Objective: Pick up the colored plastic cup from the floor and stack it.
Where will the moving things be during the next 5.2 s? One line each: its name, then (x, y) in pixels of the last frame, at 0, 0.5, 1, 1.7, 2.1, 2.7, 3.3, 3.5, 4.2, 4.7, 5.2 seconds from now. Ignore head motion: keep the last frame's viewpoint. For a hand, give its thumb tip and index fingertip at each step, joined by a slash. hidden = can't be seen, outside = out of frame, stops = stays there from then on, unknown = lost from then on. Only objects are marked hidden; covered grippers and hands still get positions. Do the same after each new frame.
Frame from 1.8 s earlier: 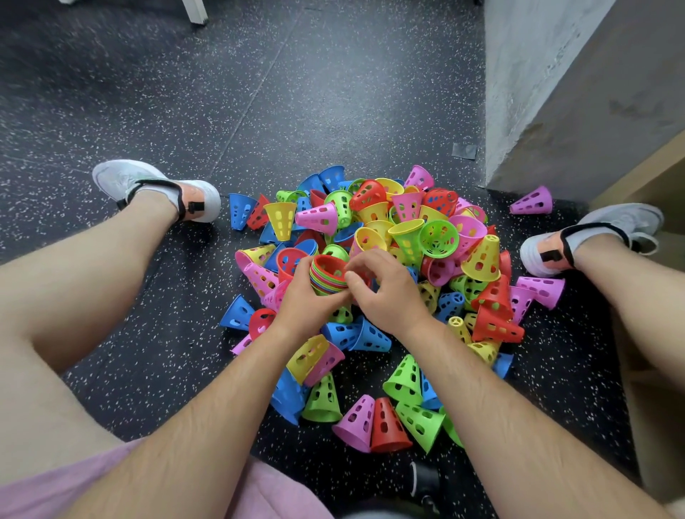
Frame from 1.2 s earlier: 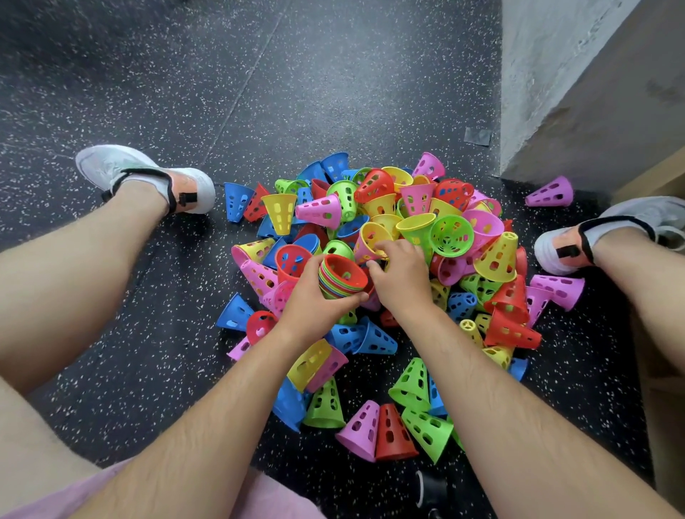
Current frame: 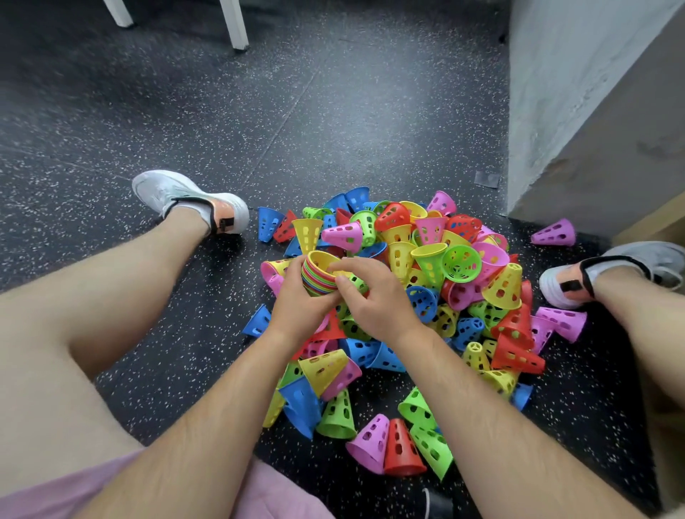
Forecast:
stack of multicolored cups: (319, 276) (270, 283) (290, 291) (301, 291) (303, 295) (291, 287) (312, 298) (313, 301) (294, 325) (293, 321) (305, 319)
nested pink and yellow cups: (323, 264) (272, 273) (291, 283) hidden hidden hidden hidden hidden hidden hidden hidden
red perforated cup: (315, 274) (311, 275) (325, 269) (304, 281) (306, 288) (294, 277) (316, 290) (312, 291) hidden hidden hidden
pink perforated cup: (311, 311) (311, 311) (311, 311) (311, 311) (323, 323) (348, 283) (352, 274) (333, 285) (298, 323) (296, 317) (310, 316)
yellow perforated cup: (323, 369) (323, 369) (323, 369) (323, 369) (323, 369) (323, 369) (323, 369) (323, 369) (323, 369) (330, 367) (346, 281)
left hand: (346, 291)/(325, 266) (297, 295)/(267, 274) (313, 306)/(287, 280) (325, 309)/(305, 284) (328, 313)/(303, 288) (317, 298)/(290, 278) (335, 316)/(312, 285) (338, 321)/(317, 289) (305, 351)/(289, 318) (307, 347)/(289, 317) (324, 346)/(303, 308)
right hand: (340, 277)/(332, 265) (321, 290)/(309, 289) (339, 276)/(329, 269) (323, 285)/(314, 278) (341, 314)/(338, 310) (344, 299)/(358, 281) (360, 265)/(366, 249) (329, 287)/(343, 265) (320, 400)/(304, 366) (335, 374)/(315, 344) (337, 291)/(364, 285)

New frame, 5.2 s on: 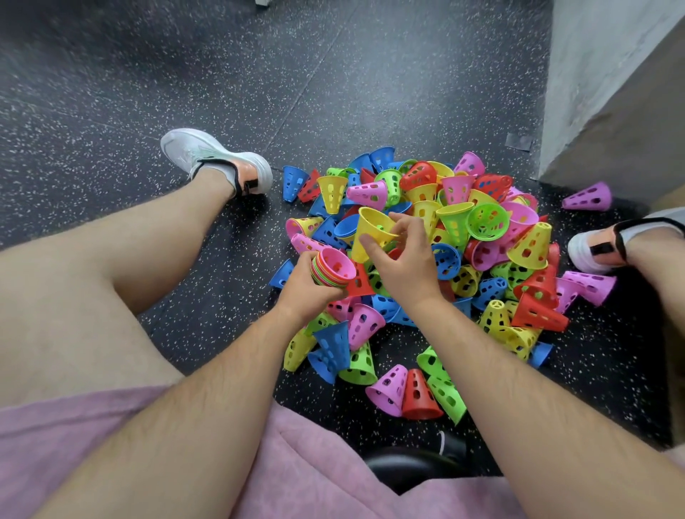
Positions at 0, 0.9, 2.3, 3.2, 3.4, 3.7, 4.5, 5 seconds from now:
stack of multicolored cups: (331, 270) (329, 277) (345, 275) (348, 277) (350, 278) (355, 269) (357, 277) (358, 276)
yellow perforated cup: (372, 233) (335, 270) hidden hidden hidden hidden hidden hidden
blue perforated cup: (334, 344) (334, 344) (353, 267) (355, 270) (356, 270) hidden hidden hidden
pink perforated cup: (364, 324) (364, 324) (364, 324) (404, 262) (384, 259) (366, 256) (367, 269) (367, 268)
blue perforated cup: (384, 307) (384, 307) (384, 307) (384, 307) (384, 307) (384, 307) (375, 325) (397, 293)
left hand: (349, 294)/(328, 260) (339, 303)/(325, 271) (360, 301)/(344, 268) (358, 301)/(346, 269) (360, 303)/(351, 271) (370, 295)/(359, 266) (370, 304)/(357, 272) (369, 303)/(356, 271)
right hand: (365, 238)/(390, 235) (339, 333)/(335, 318) (381, 293)/(377, 287) (432, 255)/(426, 262) (407, 251)/(402, 253) (375, 271)/(371, 265) (386, 325)/(370, 310) (407, 288)/(405, 290)

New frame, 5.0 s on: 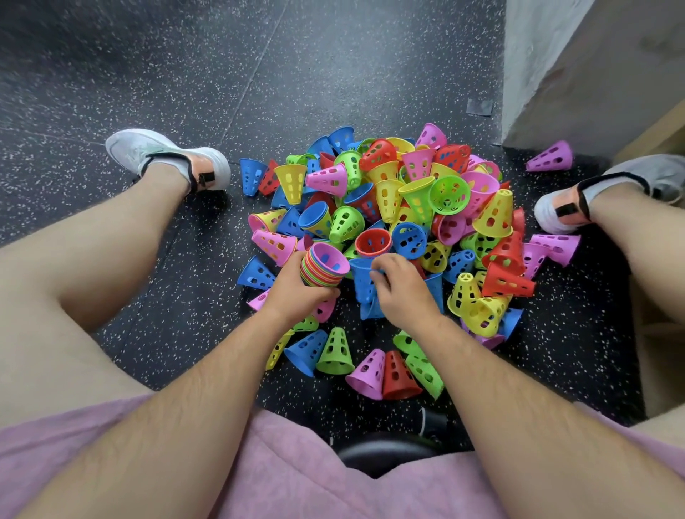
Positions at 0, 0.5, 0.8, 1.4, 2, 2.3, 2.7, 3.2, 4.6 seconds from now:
stack of multicolored cups: (322, 266) (339, 266) (338, 261) (345, 265) (344, 263) (346, 258) (350, 257) (350, 259) (319, 220)
blue perforated cup: (364, 278) (373, 243) (349, 248) (357, 253) (356, 250) hidden hidden hidden hidden
blue perforated cup: (371, 307) (371, 307) (371, 307) (374, 293) (379, 231) (353, 245) (356, 245) (357, 246) hidden
nested pink and red cups: (374, 243) (374, 243) (374, 243) (374, 243) (374, 243) (373, 243) (373, 243) (378, 233) (319, 196)
left hand: (336, 292)/(320, 262) (354, 292)/(334, 257) (354, 286)/(334, 255) (358, 291)/(341, 258) (359, 288)/(338, 256) (363, 284)/(342, 255) (365, 282)/(349, 258) (367, 283)/(344, 257) (337, 244)/(314, 226)
right hand: (373, 272)/(373, 275) (377, 239)/(376, 242) (367, 249)/(361, 248) (377, 280)/(377, 281) (402, 225)/(398, 225) (371, 242)/(363, 244) (383, 256)/(378, 243) (390, 239)/(387, 231) (342, 219)/(354, 203)

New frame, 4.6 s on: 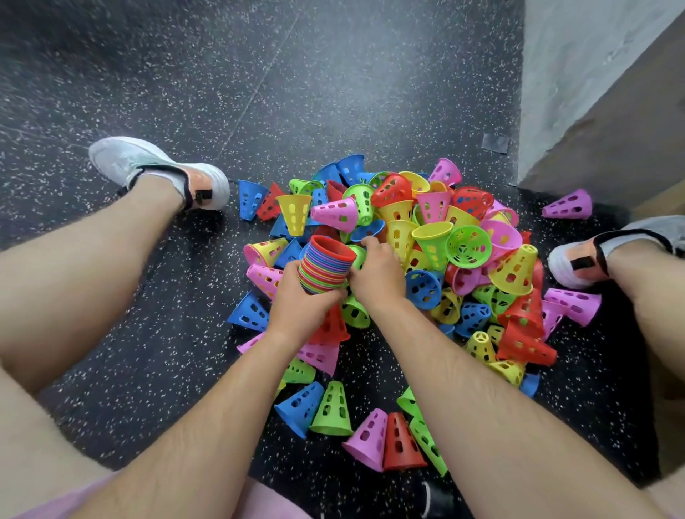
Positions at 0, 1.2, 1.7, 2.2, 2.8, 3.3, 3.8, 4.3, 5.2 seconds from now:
stack of multicolored cups: (324, 265) (351, 278) (360, 265) (363, 266) (389, 275) (386, 283) (389, 285) (385, 284) (397, 287)
green perforated cup: (355, 257) (361, 261) (371, 249) (373, 250) hidden hidden hidden hidden hidden
yellow perforated cup: (401, 239) (401, 239) (401, 239) (406, 234) (402, 254) (395, 266) (398, 268) hidden hidden
nested green and yellow cups: (433, 243) (433, 243) hidden hidden hidden (415, 250) (424, 234) (409, 250) (410, 270)
green perforated cup: (468, 246) (468, 246) (468, 246) hidden hidden hidden hidden hidden (449, 263)
left hand: (343, 294)/(319, 270) (370, 309)/(347, 280) (376, 296)/(354, 266) (378, 298)/(355, 267) (405, 311)/(381, 278) (401, 318)/(377, 288) (407, 320)/(379, 289) (402, 319)/(377, 287) (411, 324)/(387, 290)
right hand: (349, 262)/(363, 243) (369, 264)/(365, 266) (396, 225)/(403, 209) (417, 211)/(418, 212) (422, 265)/(417, 261) (439, 266)/(412, 253) (439, 234)/(434, 231) (431, 249)/(421, 239) (466, 270)/(461, 253)

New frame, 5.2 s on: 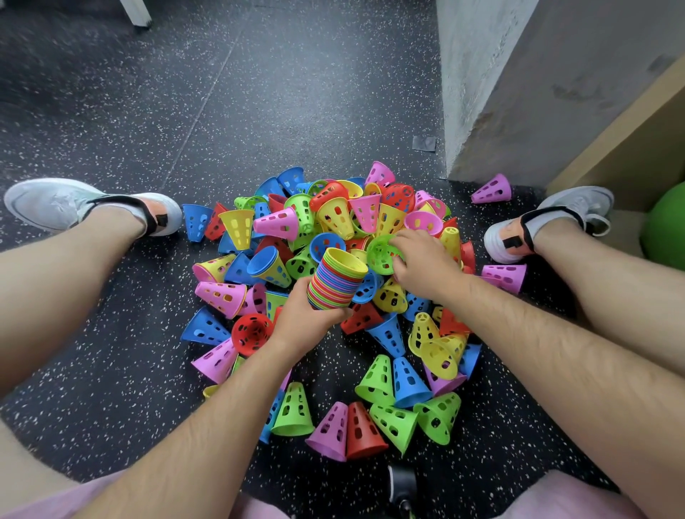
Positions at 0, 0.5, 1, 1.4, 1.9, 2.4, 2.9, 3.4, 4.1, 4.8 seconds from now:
stack of multicolored cups: (335, 280) (330, 279) (318, 273) (323, 283) (328, 287) (321, 283) (306, 274) (296, 274) (300, 270) (363, 251)
green perforated cup: (383, 254) (354, 232) (323, 255) (331, 266) (336, 269) (328, 265) hidden hidden hidden hidden
blue perforated cup: (365, 286) (365, 286) (365, 286) (366, 282) (373, 266) (341, 228) (312, 254) (300, 252) (307, 248) hidden
nested red and blue cups: (327, 245) (327, 245) (327, 245) (327, 245) (327, 245) (327, 245) (327, 245) (322, 242) (321, 211) (390, 217)
left hand: (351, 313)/(327, 285) (347, 309)/(322, 283) (336, 304)/(311, 281) (340, 316)/(316, 290) (342, 319)/(319, 294) (336, 316)/(312, 290) (324, 304)/(299, 285) (315, 301)/(292, 285) (320, 302)/(295, 280) (374, 299)/(341, 249)
right hand: (395, 256)/(392, 242) (344, 236)/(362, 210) (343, 247)/(337, 242) (370, 280)/(367, 267) (376, 286)/(385, 260) (365, 224)/(362, 218) (344, 248)/(335, 248) (330, 255)/(328, 253) (344, 200)/(338, 193) (391, 251)/(389, 201)

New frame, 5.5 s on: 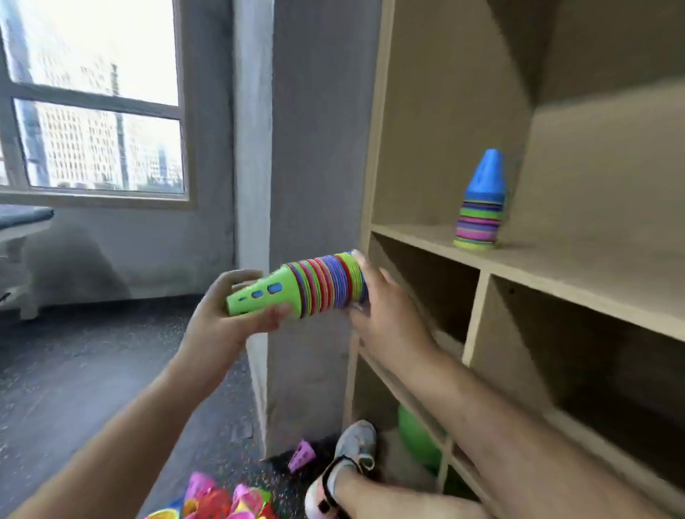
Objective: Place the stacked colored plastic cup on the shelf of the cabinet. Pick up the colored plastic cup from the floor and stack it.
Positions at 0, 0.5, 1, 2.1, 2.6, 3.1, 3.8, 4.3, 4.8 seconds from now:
stack of multicolored cups: (300, 287) (516, 153) (510, 199) (436, 234) hidden hidden hidden hidden hidden
left hand: (287, 319)/(267, 285) (525, 123)/(494, 131) (527, 187)/(501, 192) (246, 392)/(247, 378) outside outside outside outside outside
right hand: (345, 306)/(353, 253) (490, 205)/(530, 212) (473, 236)/(514, 248) (264, 388)/(257, 369) outside outside outside outside outside

